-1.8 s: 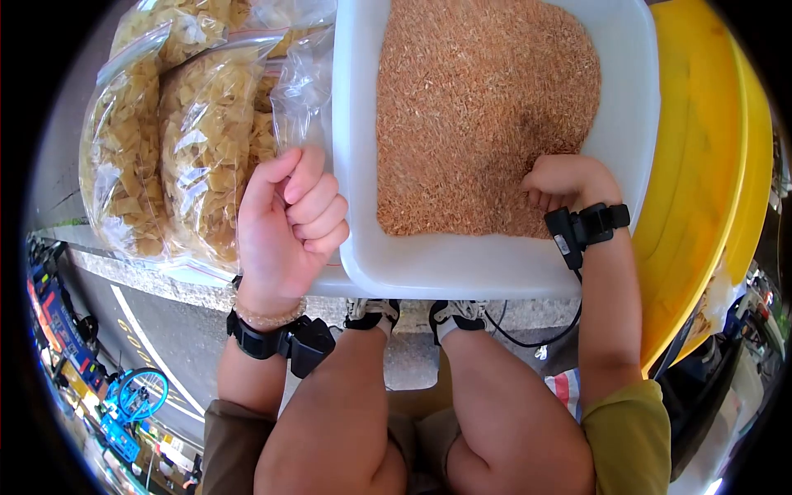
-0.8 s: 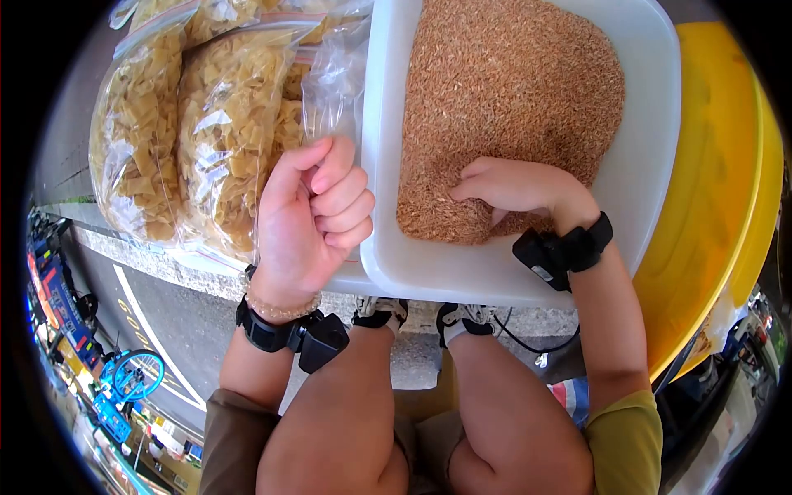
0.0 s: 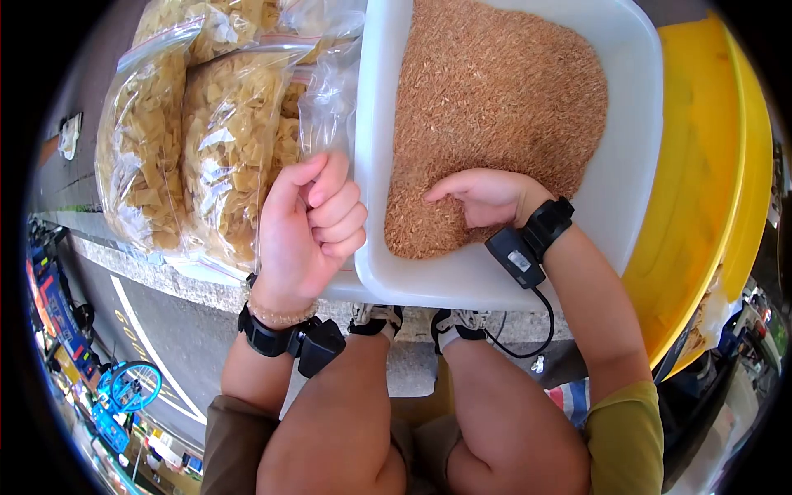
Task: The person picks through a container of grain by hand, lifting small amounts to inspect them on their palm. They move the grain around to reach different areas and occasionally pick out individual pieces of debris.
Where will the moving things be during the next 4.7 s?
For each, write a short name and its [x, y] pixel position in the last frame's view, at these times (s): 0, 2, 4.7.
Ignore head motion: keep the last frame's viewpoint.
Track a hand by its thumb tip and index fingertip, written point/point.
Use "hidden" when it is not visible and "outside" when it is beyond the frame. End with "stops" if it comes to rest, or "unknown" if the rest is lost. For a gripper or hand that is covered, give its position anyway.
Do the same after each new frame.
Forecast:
reddish-brown grain: [493, 118] [488, 140] [499, 108]
right hand: [426, 190]/[407, 200] [501, 195]/[512, 217] [443, 184]/[443, 184]

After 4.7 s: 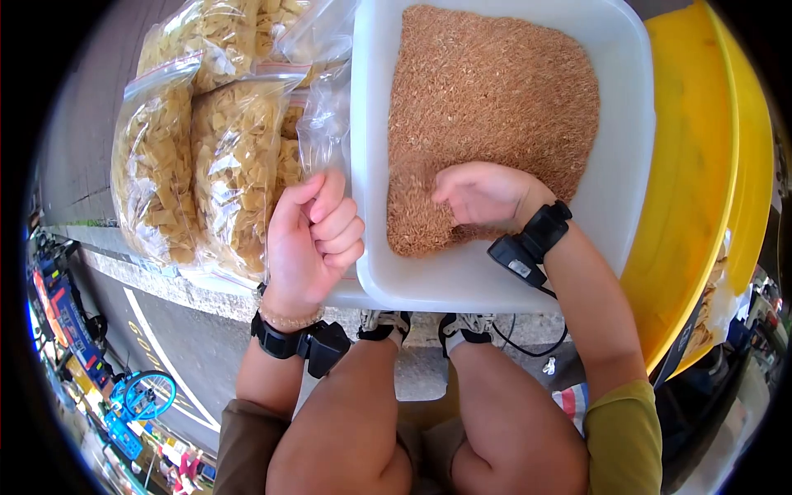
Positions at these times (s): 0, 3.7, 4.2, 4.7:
right hand: [438, 195]/[438, 195] [437, 153]/[440, 147] [438, 151]/[440, 148] [443, 137]/[451, 132]

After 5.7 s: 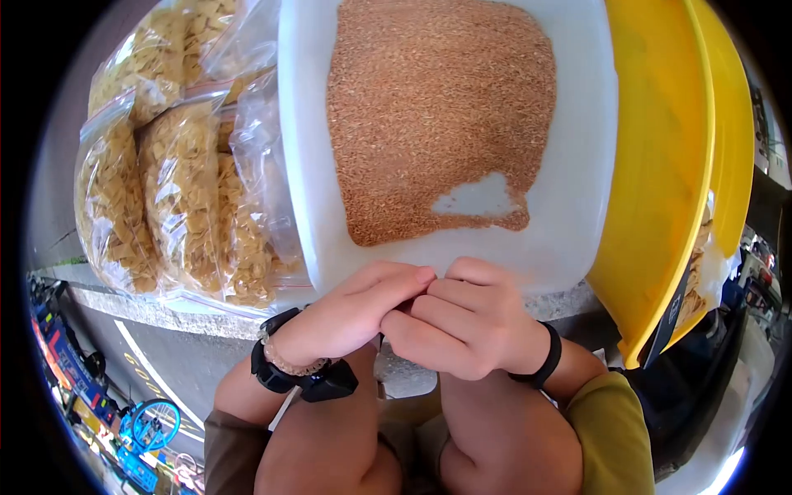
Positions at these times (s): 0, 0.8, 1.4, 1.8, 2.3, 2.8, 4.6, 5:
reddish-brown grain: [438, 118] [438, 118] [438, 118] [439, 133] [440, 136] [430, 133] [434, 129] [435, 136]
left hand: [427, 262]/[428, 306] [363, 223]/[387, 237] [357, 200]/[340, 266] [339, 201]/[316, 267] [240, 188]/[243, 250] [247, 183]/[248, 238] [258, 182]/[252, 233] [261, 182]/[252, 231]
right hand: [417, 322]/[408, 311] [387, 291]/[384, 280] [549, 100]/[548, 106] [517, 156]/[530, 147] [495, 193]/[500, 212] [433, 158]/[424, 168] [378, 190]/[367, 203] [469, 153]/[461, 147]

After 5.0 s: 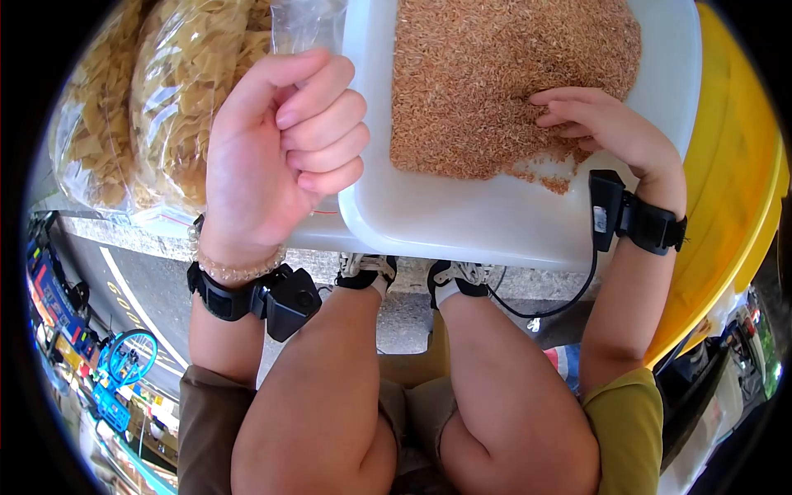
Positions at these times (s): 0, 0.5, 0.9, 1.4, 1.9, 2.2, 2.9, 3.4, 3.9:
reddish-brown grain: [501, 77] [507, 78] [512, 77] [516, 68] [534, 57] [539, 50] [536, 58] [529, 56] [528, 59]
right hand: [554, 101]/[537, 95] [588, 114]/[579, 100] [567, 104]/[558, 50] [550, 152]/[539, 132] [579, 111]/[556, 90] [592, 89]/[570, 66] [564, 107]/[530, 82] [567, 132]/[530, 116] [567, 110]/[543, 109]

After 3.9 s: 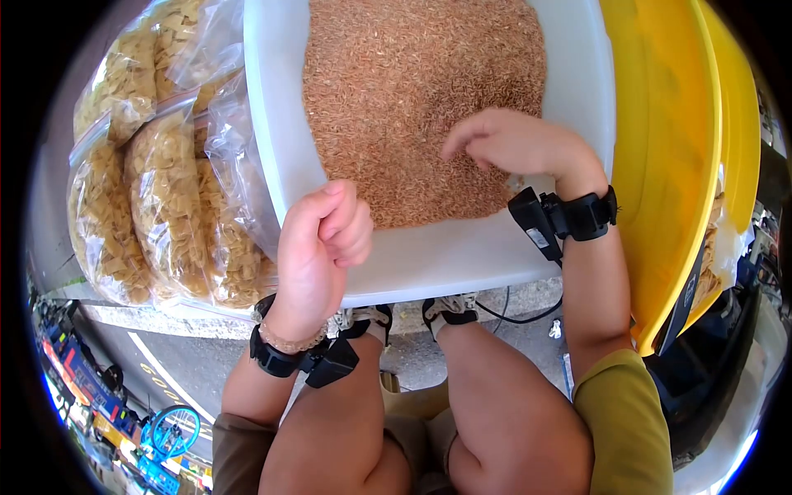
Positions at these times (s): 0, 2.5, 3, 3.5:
right hand: [475, 133]/[456, 140] [435, 104]/[422, 115] [433, 154]/[424, 171] [489, 69]/[483, 71]

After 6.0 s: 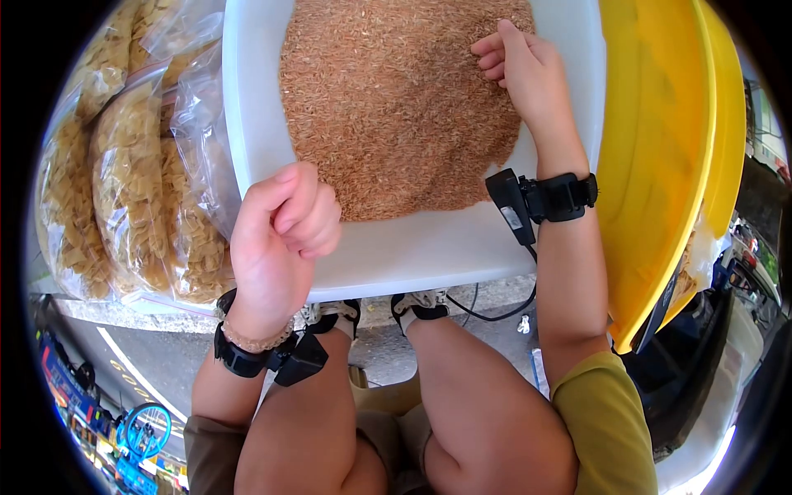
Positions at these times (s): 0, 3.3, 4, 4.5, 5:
right hand: [502, 23]/[479, 44] [484, 70]/[464, 39] [458, 121]/[443, 117] [412, 118]/[401, 129] [486, 60]/[467, 60]

